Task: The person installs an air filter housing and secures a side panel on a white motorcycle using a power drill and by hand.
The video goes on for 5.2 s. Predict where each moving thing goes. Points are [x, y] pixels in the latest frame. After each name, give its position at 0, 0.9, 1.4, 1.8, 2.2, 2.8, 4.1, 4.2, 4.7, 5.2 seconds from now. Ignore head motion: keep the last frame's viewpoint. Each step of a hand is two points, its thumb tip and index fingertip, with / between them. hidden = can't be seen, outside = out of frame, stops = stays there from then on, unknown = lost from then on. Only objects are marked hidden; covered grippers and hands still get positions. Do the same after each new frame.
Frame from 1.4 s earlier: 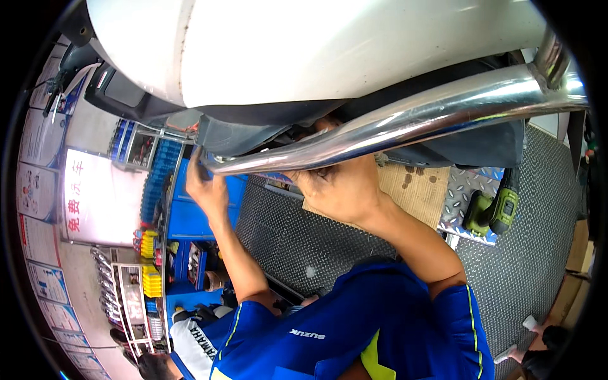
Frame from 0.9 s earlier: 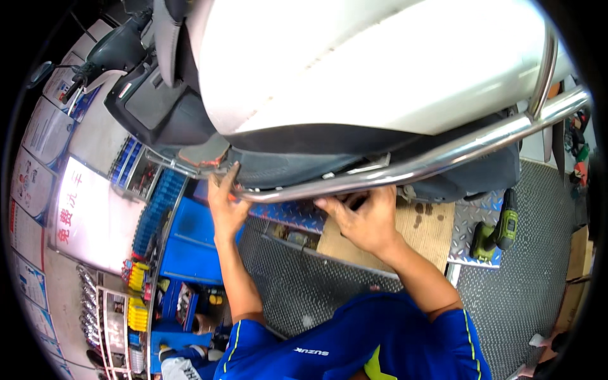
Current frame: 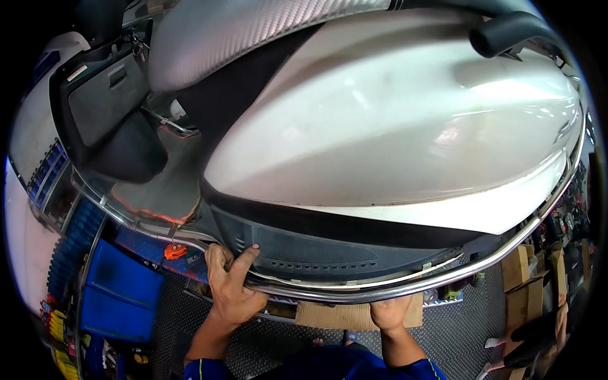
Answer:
white plastic side panel: [366, 284] [381, 287] [387, 284] [382, 285] [384, 280] [383, 281] [377, 270] [383, 253] [356, 237] [364, 246]
left hand: [263, 283]/[254, 248] [330, 291]/[297, 244] [333, 287]/[297, 246] [337, 288]/[296, 244] [338, 290]/[293, 246] [338, 293]/[290, 247] [318, 278]/[290, 248] [299, 277]/[278, 246] [281, 270]/[268, 237] [294, 274]/[281, 237]
right hand: [361, 287]/[370, 273] [367, 292]/[404, 265] [371, 291]/[401, 266] [368, 290]/[397, 264] [371, 287]/[400, 256] [408, 277]/[413, 255] [382, 272]/[397, 258] [380, 274]/[395, 253] [386, 268]/[401, 240] [384, 263]/[403, 239]

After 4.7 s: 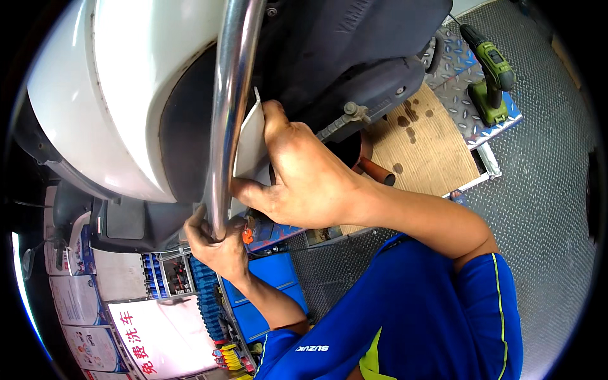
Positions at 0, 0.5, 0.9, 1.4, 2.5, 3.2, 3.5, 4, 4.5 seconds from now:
white plastic side panel: [247, 157] [258, 158] [253, 162] hidden [270, 174] [277, 175] [281, 175] [274, 184] [276, 187]
left hand: [237, 218]/[204, 207] [239, 216]/[204, 203] [237, 217]/[206, 204] [241, 215]/[208, 208] [243, 216]/[210, 207] [251, 215]/[218, 207] [251, 216]/[217, 204] [255, 211]/[219, 208] [249, 221]/[210, 212]
right hand: [238, 183]/[262, 131] [237, 179]/[255, 132] [248, 187]/[261, 142] [244, 184]/[263, 141] [271, 166]/[267, 98] [282, 169]/[294, 73] [300, 159]/[334, 63] [297, 152]/[333, 48] [317, 133]/[355, 39]

